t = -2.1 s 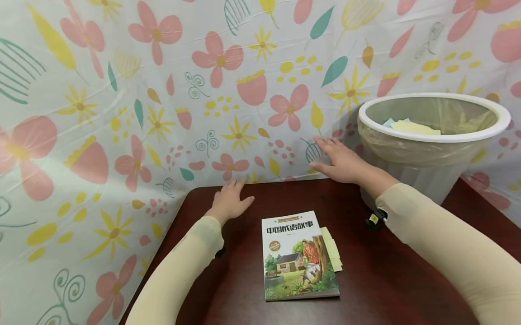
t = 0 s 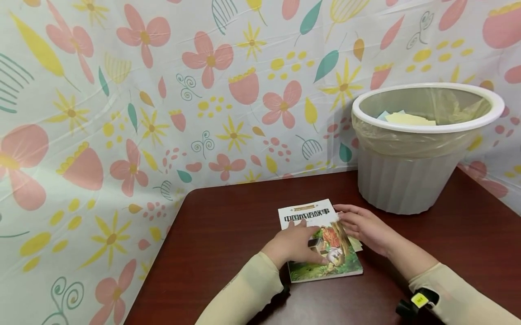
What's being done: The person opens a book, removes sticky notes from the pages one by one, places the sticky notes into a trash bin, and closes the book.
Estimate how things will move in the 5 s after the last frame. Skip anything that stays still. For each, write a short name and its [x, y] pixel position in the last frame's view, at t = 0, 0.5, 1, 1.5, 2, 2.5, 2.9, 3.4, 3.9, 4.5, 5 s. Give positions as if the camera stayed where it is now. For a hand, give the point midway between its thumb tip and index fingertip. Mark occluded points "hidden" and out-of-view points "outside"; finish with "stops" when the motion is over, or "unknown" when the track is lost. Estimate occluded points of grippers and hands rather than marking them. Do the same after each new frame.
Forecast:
illustrated Chinese storybook: [318, 239] [321, 237] [322, 236] [318, 236] [313, 237] [300, 233] [290, 234] [286, 234] stops
left hand: [334, 243] [339, 243] [343, 237] [335, 223] [306, 200] [279, 193] [264, 196] [239, 190] [234, 198] [238, 202] [245, 204]
right hand: [345, 209] [351, 203] [353, 200] [341, 197] [311, 193] [282, 201] [270, 222] [266, 246] [265, 267] [268, 272] [271, 276]

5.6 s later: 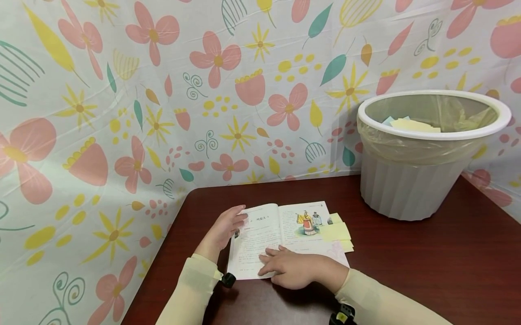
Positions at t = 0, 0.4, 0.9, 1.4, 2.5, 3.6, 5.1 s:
left hand: [252, 207] [258, 213] [261, 215] [262, 213] [273, 207] [318, 200] [328, 222]
right hand: [274, 278] [274, 278] [273, 279] [278, 274] [324, 253] [345, 233] [347, 224]

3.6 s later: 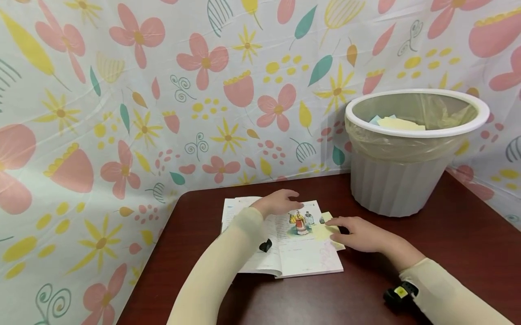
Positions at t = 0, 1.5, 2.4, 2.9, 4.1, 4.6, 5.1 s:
left hand: [310, 200] [319, 221] stops
right hand: [336, 231] [338, 222] [337, 214] [337, 219] [339, 226] stops

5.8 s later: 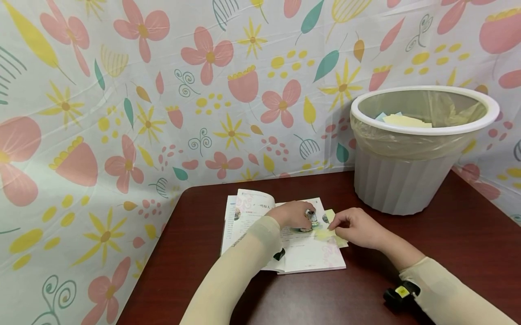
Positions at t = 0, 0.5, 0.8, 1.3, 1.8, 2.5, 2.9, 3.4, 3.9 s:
yellow sticky note: [325, 234] [324, 235] [323, 236] [323, 239] [323, 241] [327, 242] [328, 239] [344, 207] [367, 126]
right hand: [342, 230] [342, 231] [340, 234] [340, 236] [339, 237] [340, 232] [342, 226] [355, 193] [381, 109]

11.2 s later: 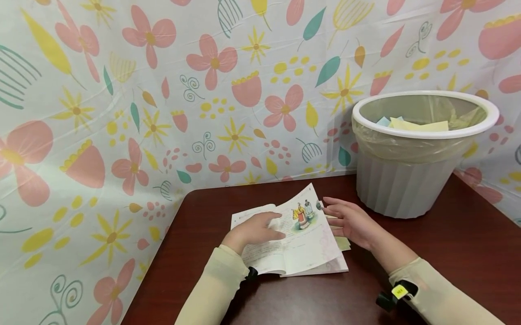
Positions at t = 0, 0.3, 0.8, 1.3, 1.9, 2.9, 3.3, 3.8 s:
left hand: [292, 224] [287, 227] [274, 233] [256, 233] [244, 235] [242, 235] [243, 235] [249, 236]
right hand: [333, 202] [320, 201] [297, 203] [278, 221] [268, 250] [272, 274] stops

